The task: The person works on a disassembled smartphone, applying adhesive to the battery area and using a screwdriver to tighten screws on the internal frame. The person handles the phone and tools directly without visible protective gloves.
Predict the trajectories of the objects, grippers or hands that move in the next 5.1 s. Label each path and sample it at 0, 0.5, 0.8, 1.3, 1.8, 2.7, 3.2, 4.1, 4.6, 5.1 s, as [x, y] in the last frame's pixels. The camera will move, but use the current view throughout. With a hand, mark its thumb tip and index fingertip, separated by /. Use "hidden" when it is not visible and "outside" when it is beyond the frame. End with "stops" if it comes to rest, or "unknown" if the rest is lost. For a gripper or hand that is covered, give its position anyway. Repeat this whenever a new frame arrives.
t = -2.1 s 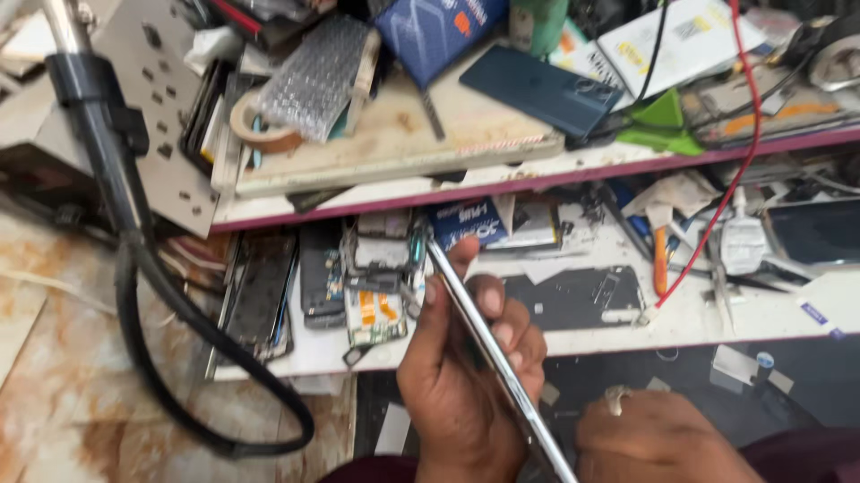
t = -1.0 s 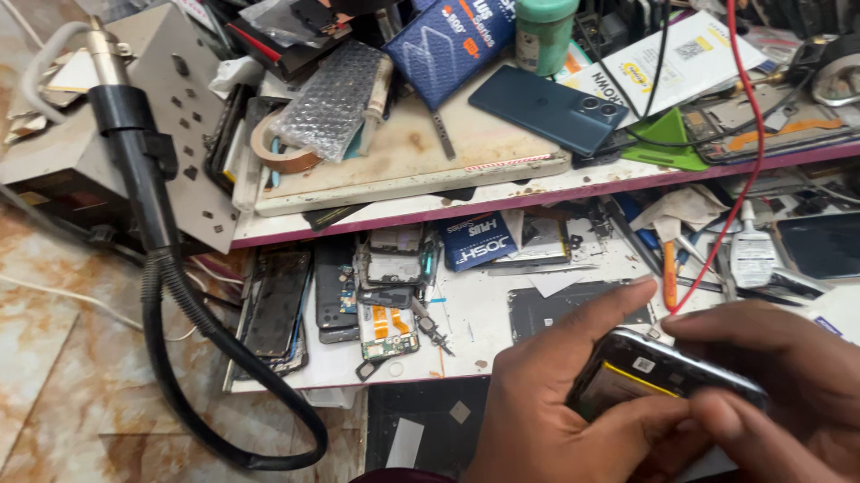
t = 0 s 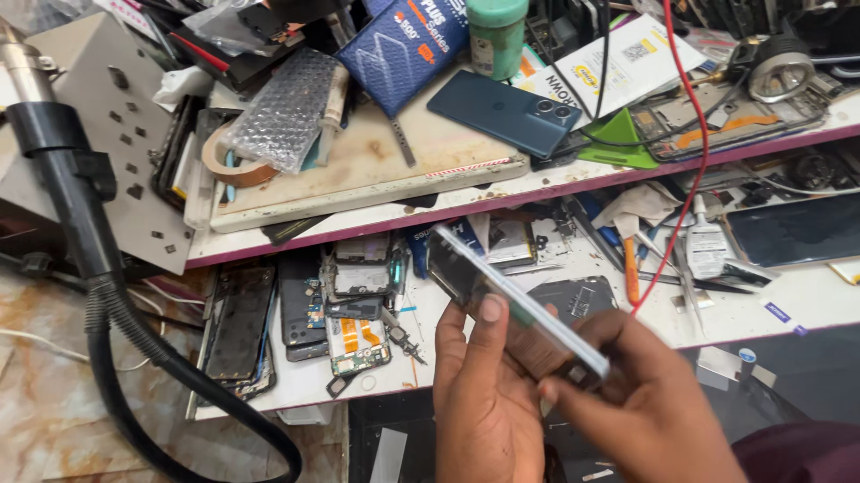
opened smartphone with exposed battery: [517, 309] [533, 338] [554, 341] [590, 362] [578, 372] [528, 338] [551, 341] [540, 346] [580, 352] [548, 347]
white and black glue tube: [705, 248] [705, 248] [705, 248] [705, 248] [705, 248] [705, 248] [602, 236] [610, 306] stops
left hand: [490, 311]/[483, 285] [522, 336]/[526, 257] [552, 366]/[565, 276] [641, 409]/[603, 272] [556, 348]/[580, 311] [484, 305]/[536, 274] [490, 314]/[568, 294] [546, 329]/[568, 307] [594, 343]/[612, 310] [564, 340]/[585, 313]
right hand: [548, 383]/[573, 345] [569, 445]/[597, 418] [588, 444]/[619, 424] [638, 377]/[658, 392] [637, 326]/[600, 340] [723, 272]/[745, 250] [622, 306]/[637, 279] [635, 288]/[631, 270] [690, 265]/[679, 291] [779, 253]/[777, 247]

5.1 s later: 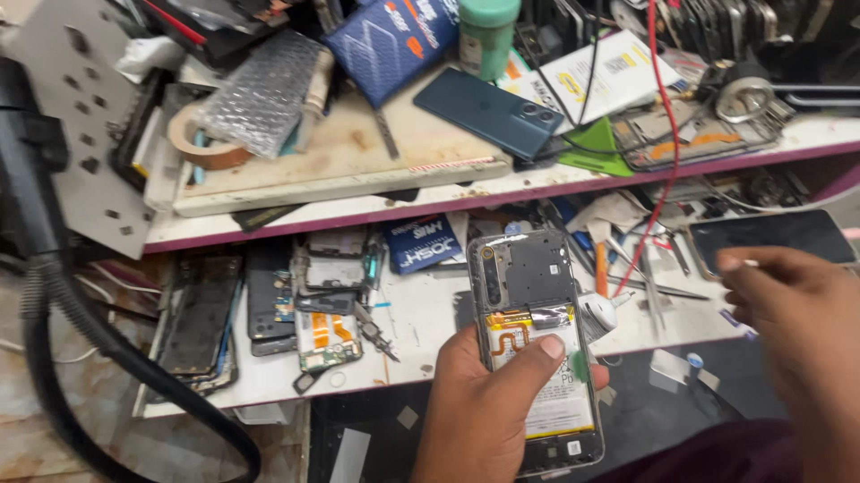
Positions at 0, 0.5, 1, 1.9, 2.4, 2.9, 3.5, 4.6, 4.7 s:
opened smartphone with exposed battery: [535, 354] [540, 355] [532, 357] [504, 352] [496, 347] [492, 347] [478, 345] [468, 348] [467, 349]
white and black glue tube: [595, 313] [595, 313] [595, 313] [644, 392] [618, 412] [622, 428] [709, 338] [605, 409] [604, 410]
left hand: [551, 347]/[570, 321] [564, 355]/[572, 328] [551, 349]/[559, 321] [448, 310]/[500, 304] [449, 308]/[498, 305] [448, 309]/[507, 315] [435, 312]/[479, 294] [448, 335]/[461, 291] [448, 334]/[459, 286]
right hand: [736, 271]/[734, 265] [682, 274]/[681, 256] [638, 308]/[632, 292] [573, 414]/[590, 372] [567, 417]/[573, 381] [565, 403]/[578, 373] [701, 323]/[652, 311] [601, 351]/[601, 313] [600, 351]/[601, 312]

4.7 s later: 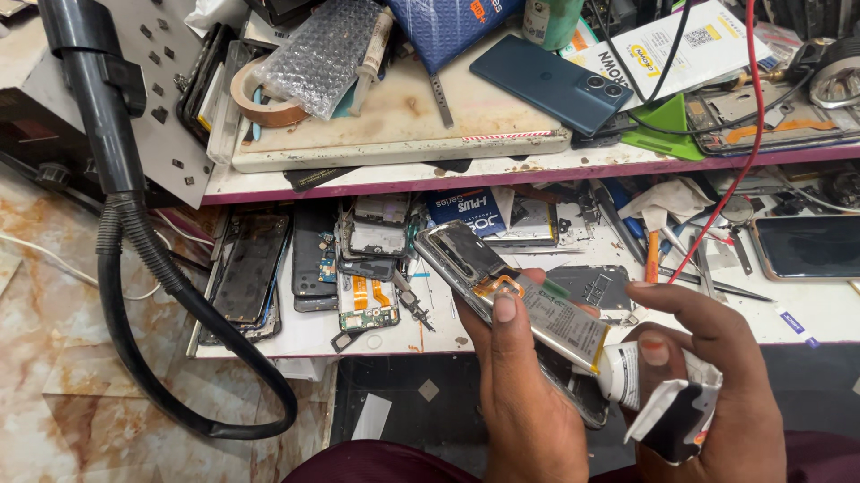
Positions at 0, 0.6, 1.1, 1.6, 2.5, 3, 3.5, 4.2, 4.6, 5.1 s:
opened smartphone with exposed battery: [511, 319] [507, 321] [528, 328] [524, 329] [530, 327] [548, 328] [557, 325] [572, 327] [544, 319] [520, 311]
white and black glue tube: [658, 392] [660, 392] [681, 365] [665, 356] [695, 364] [856, 282] outside outside [788, 251] [758, 252]
left hand: [494, 302]/[506, 257] [493, 302]/[494, 257] [476, 296]/[553, 283] [479, 298]/[546, 284] [487, 296]/[552, 280] [471, 293]/[548, 267] [477, 287]/[571, 253] [595, 361]/[573, 258] [567, 336]/[531, 256] [535, 316]/[507, 250]
right hand: [651, 335]/[655, 296] [636, 342]/[670, 288] [666, 323]/[694, 263] [649, 315]/[668, 248] [660, 330]/[699, 244] outside outside [853, 268]/outside [785, 268]/[804, 257] [760, 269]/[787, 250]

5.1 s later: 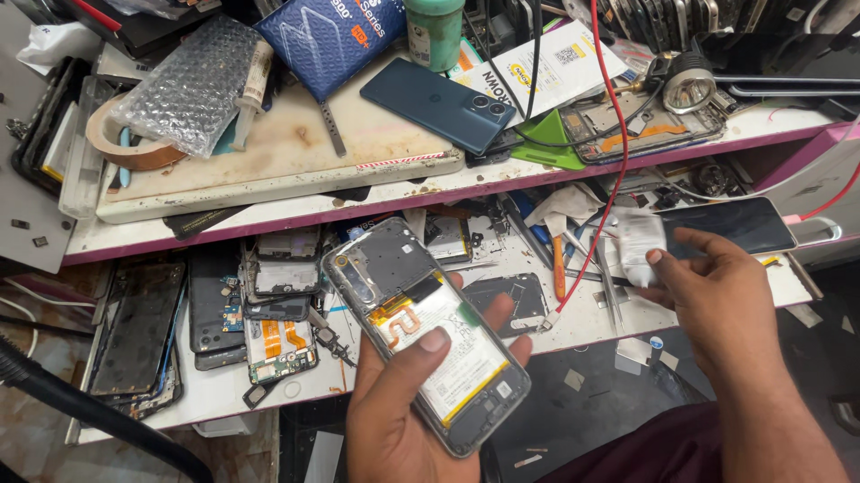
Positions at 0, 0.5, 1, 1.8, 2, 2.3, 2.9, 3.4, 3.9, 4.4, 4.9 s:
opened smartphone with exposed battery: [426, 335] [405, 341] [407, 342] [409, 339] [405, 340] [399, 340] [403, 339] [389, 338] stops
white and black glue tube: [640, 246] [617, 241] stops
silver screwdriver with pink cap: [607, 288] [607, 288] [601, 266] [651, 220] [680, 227] [727, 219] [582, 221] [586, 228] [572, 240] [546, 252] [553, 251]
red charging cable: [625, 141] [625, 141] [625, 141] [625, 141] [625, 141] [625, 141] [625, 141] [642, 126] [590, 152] stops
left hand: [436, 340]/[411, 272] [428, 344]/[397, 279] [426, 343]/[396, 280] [428, 339]/[407, 281] [424, 338]/[400, 280] [415, 339]/[390, 278] [411, 336]/[393, 277] [397, 327]/[386, 276] stops
right hand: [651, 257]/[671, 236] [653, 257]/[663, 240] [604, 274]/[607, 259] [699, 217]/[701, 224] [768, 224]/[757, 222] [777, 208]/[772, 213] [540, 285]/[530, 271] [573, 259]/[594, 195] [536, 318]/[532, 295] [532, 327]/[525, 314] [526, 318]/[537, 310]

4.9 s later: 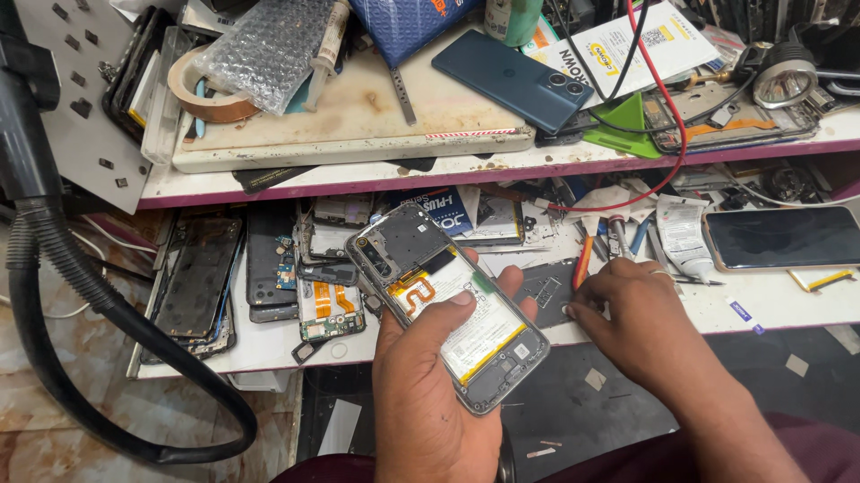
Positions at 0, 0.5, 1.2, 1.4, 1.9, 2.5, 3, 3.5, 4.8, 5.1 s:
silver screwdriver with pink cap: [618, 240] [624, 245] [626, 246] [616, 246] [617, 236] [611, 243] [616, 243] [623, 243] [670, 238] [678, 252]
orange-handled tool: [582, 263] [582, 263] [582, 263] [582, 263] [582, 263] [582, 263] [582, 263] [582, 263] [626, 230] [631, 235]
flat dark gray phone panel: [544, 294] [547, 297] [548, 294] [549, 295] [538, 276] [542, 275] [542, 275] [542, 275] [542, 275] [565, 291]
right hand: [571, 308]/[582, 302] [581, 307]/[583, 301] [587, 320]/[585, 301] [583, 322]/[584, 303] [580, 302]/[582, 294] [578, 322]/[576, 307] [582, 321]/[582, 303] [604, 300]/[609, 292] [589, 289]/[620, 278] [596, 308]/[629, 293]

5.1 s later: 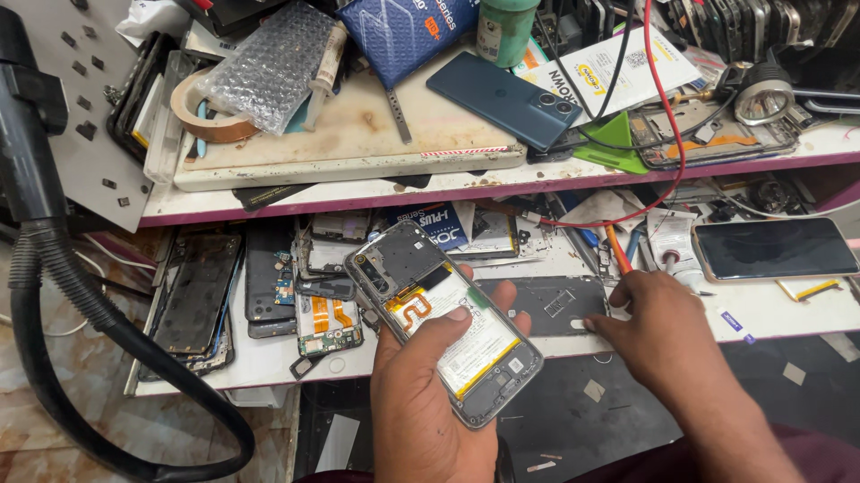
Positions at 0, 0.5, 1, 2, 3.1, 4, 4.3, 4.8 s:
opened smartphone with exposed battery: [443, 325] [443, 325] [451, 323] [468, 318] [533, 329] [492, 320] [509, 317] [524, 319]
silver screwdriver with pink cap: [668, 264] [662, 256] [638, 269] [611, 244] [619, 285] [611, 290] [576, 298] [587, 302]
small silver metal bracket: [579, 323] [579, 323] [579, 323] [579, 323] [638, 335] [606, 345] [572, 349] [589, 345]
left hand: [456, 315]/[439, 264] [456, 315]/[441, 266] [461, 311]/[450, 260] [470, 314]/[459, 265] [568, 352]/[558, 348] [518, 328]/[514, 326] [549, 338]/[548, 328] [572, 346]/[571, 347]
right hand: [589, 320]/[622, 305] [624, 309]/[608, 302] [568, 311]/[557, 290] [575, 304]/[579, 296] [643, 351]/[654, 301] [616, 349]/[626, 319] [588, 360]/[589, 314] [604, 359]/[606, 334]

